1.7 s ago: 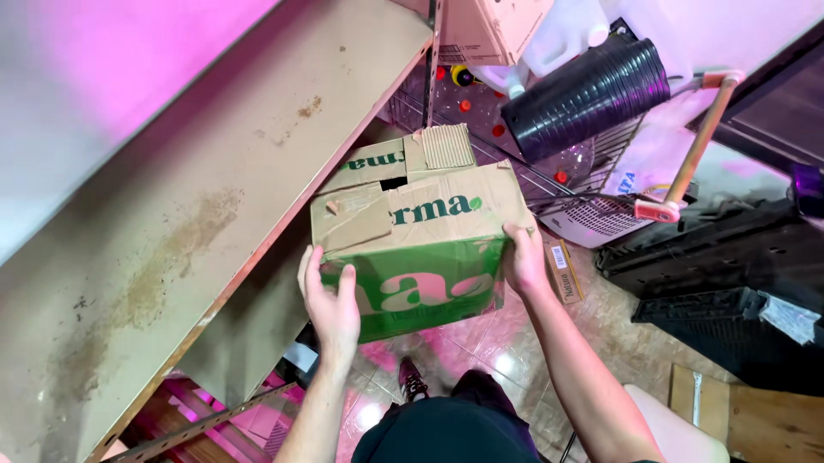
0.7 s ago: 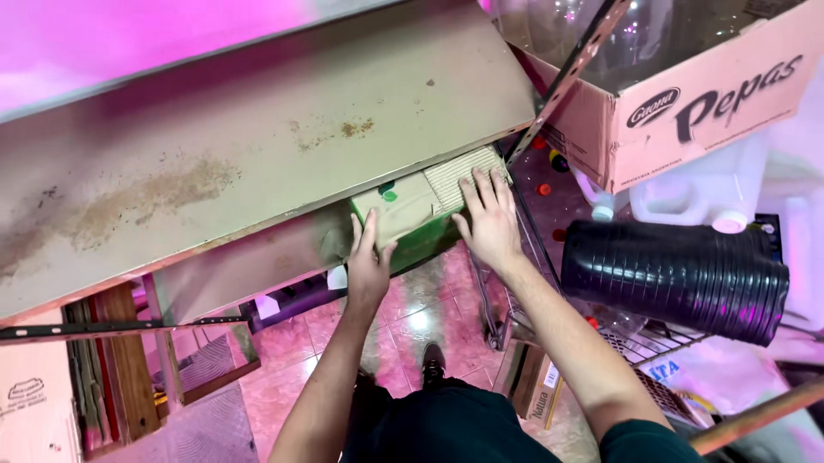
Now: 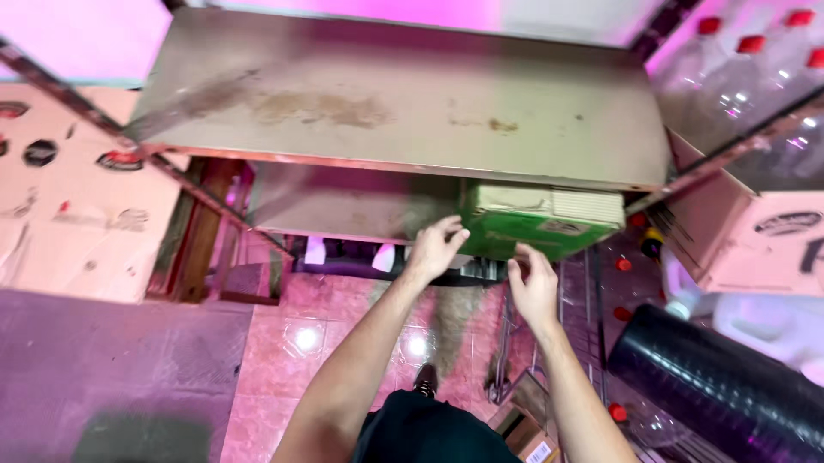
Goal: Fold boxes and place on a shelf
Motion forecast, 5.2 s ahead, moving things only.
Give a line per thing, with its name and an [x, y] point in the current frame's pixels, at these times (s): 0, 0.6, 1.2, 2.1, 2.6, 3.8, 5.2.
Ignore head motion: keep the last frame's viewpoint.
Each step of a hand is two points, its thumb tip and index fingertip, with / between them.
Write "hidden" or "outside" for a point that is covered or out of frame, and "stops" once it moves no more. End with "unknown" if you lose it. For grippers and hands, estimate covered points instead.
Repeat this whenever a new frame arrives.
Dos Hermanos cardboard box: [77, 199] [77, 199] [77, 199] [61, 174] [68, 177] [93, 180] outside
left hand: [465, 231]/[457, 216] [138, 318]/[151, 308] outside outside/[17, 219] outside/[38, 239] [5, 217]/[25, 186] outside
right hand: [511, 261]/[515, 243] [211, 295]/[202, 292] [54, 286]/[45, 285] [51, 292]/[50, 233] [54, 281]/[66, 250] [102, 240]/[101, 175] [4, 190]/[18, 177]

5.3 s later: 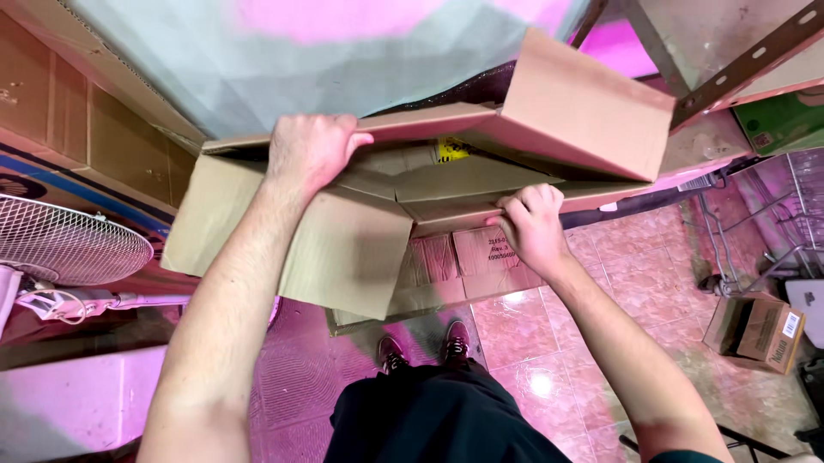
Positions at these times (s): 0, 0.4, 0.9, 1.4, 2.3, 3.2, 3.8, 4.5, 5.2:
Dos Hermanos cardboard box: [425, 180] [422, 194] [427, 164] [442, 185] [444, 204] [438, 212] [434, 188] [439, 183] [454, 168]
left hand: [376, 144]/[344, 141] [393, 150]/[368, 132] [311, 131]/[276, 131] [379, 111]/[361, 102] [386, 260]/[367, 218] [332, 303]/[331, 249] [344, 270]/[318, 255] [353, 277]/[366, 275] [377, 247]/[381, 232]
right hand: [486, 225]/[498, 209] [481, 255]/[489, 241] [478, 231]/[489, 220] [464, 273]/[474, 268] [472, 170]/[483, 125] [488, 97]/[489, 83] [494, 94]/[485, 88] [483, 118]/[494, 87] [542, 16]/[535, 17]

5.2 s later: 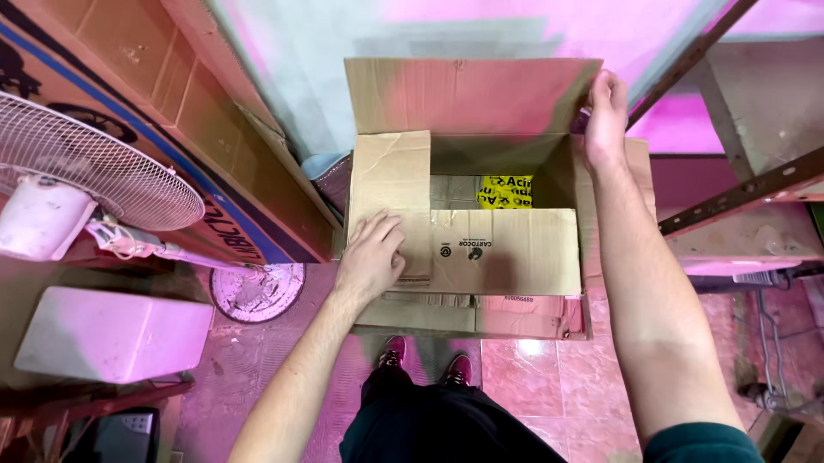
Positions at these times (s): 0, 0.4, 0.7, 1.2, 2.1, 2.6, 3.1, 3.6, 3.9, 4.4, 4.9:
Dos Hermanos cardboard box: [483, 199] [478, 204] [472, 205] [469, 218] [469, 228] [469, 220] [463, 226] [463, 221] [462, 219] [460, 235] [463, 168]
left hand: [392, 257]/[399, 243] [436, 202]/[433, 166] [476, 217]/[473, 213] [644, 261]/[640, 247] [625, 309]/[662, 294] [582, 255]/[582, 276] [518, 260]/[535, 280] [453, 224]/[468, 202] [412, 211]/[398, 182] [388, 215]/[354, 193] [328, 211]/[329, 195]
right hand: [602, 74]/[597, 73] [550, 147]/[564, 117] [510, 187]/[529, 152] [448, 252]/[489, 219] [446, 271]/[481, 241] [482, 263]/[497, 263] [469, 262]/[494, 273] [478, 234]/[509, 208] [518, 218]/[555, 187] [523, 227]/[572, 189] [612, 230]/[603, 208]

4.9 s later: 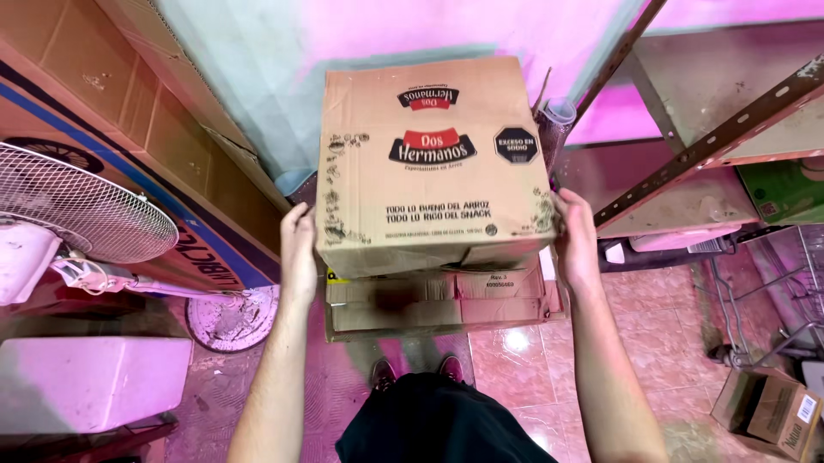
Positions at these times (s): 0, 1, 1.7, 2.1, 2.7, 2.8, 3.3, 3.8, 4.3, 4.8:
Dos Hermanos cardboard box: [434, 167] [451, 173] [450, 184] [426, 179] [438, 155] [437, 156] [439, 158] [446, 161] [448, 168] [435, 180]
left hand: [310, 220]/[308, 206] [356, 229]/[348, 213] [424, 254]/[413, 211] [362, 244]/[353, 217] [361, 232]/[347, 235] [359, 226]/[336, 224] [351, 235]/[323, 209] [386, 239]/[394, 225] [556, 143]/[570, 131] [549, 195]/[553, 192]
right hand: [574, 210]/[564, 193] [550, 211]/[590, 174] [476, 197]/[464, 181] [458, 117]/[447, 98] [507, 68]/[485, 39] [503, 75]/[480, 64] [510, 69]/[492, 52] [476, 108]/[469, 101] [416, 198]/[438, 175] [437, 194]/[458, 186]

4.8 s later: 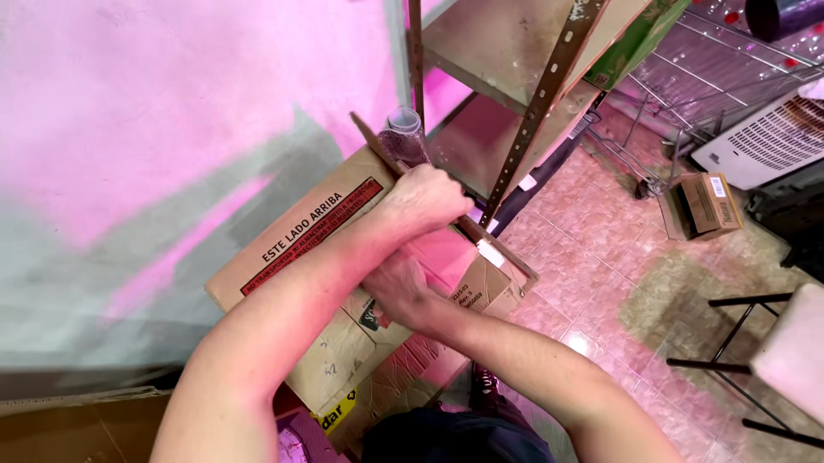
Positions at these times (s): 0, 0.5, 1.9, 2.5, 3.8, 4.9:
Dos Hermanos cardboard box: [348, 277] [346, 277] [368, 305] [666, 319] outside outside
left hand: [451, 217]/[452, 211] [419, 214]/[431, 223] [294, 358]/[244, 347] [553, 344]/[495, 309] outside outside
right hand: [359, 283]/[371, 262] [406, 299]/[402, 287] [450, 260]/[466, 228] [723, 297]/[736, 281] outside outside

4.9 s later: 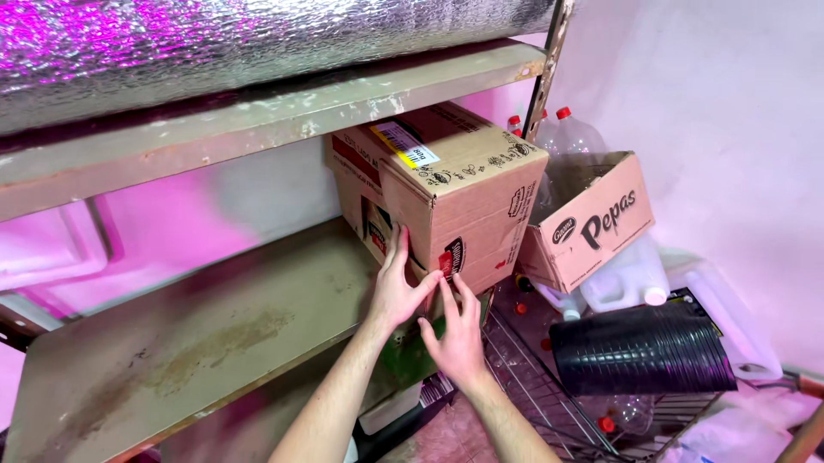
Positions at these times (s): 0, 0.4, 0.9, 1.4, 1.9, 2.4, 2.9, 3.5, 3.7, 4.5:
Dos Hermanos cardboard box: [438, 199] [459, 194] [441, 198] hidden hidden hidden hidden hidden hidden hidden
left hand: [440, 273]/[403, 225] [447, 267]/[416, 216] [417, 294]/[403, 252] outside outside outside outside outside outside outside
right hand: [424, 319]/[445, 278] [429, 307]/[451, 273] [409, 347]/[408, 334] outside outside outside outside outside outside outside

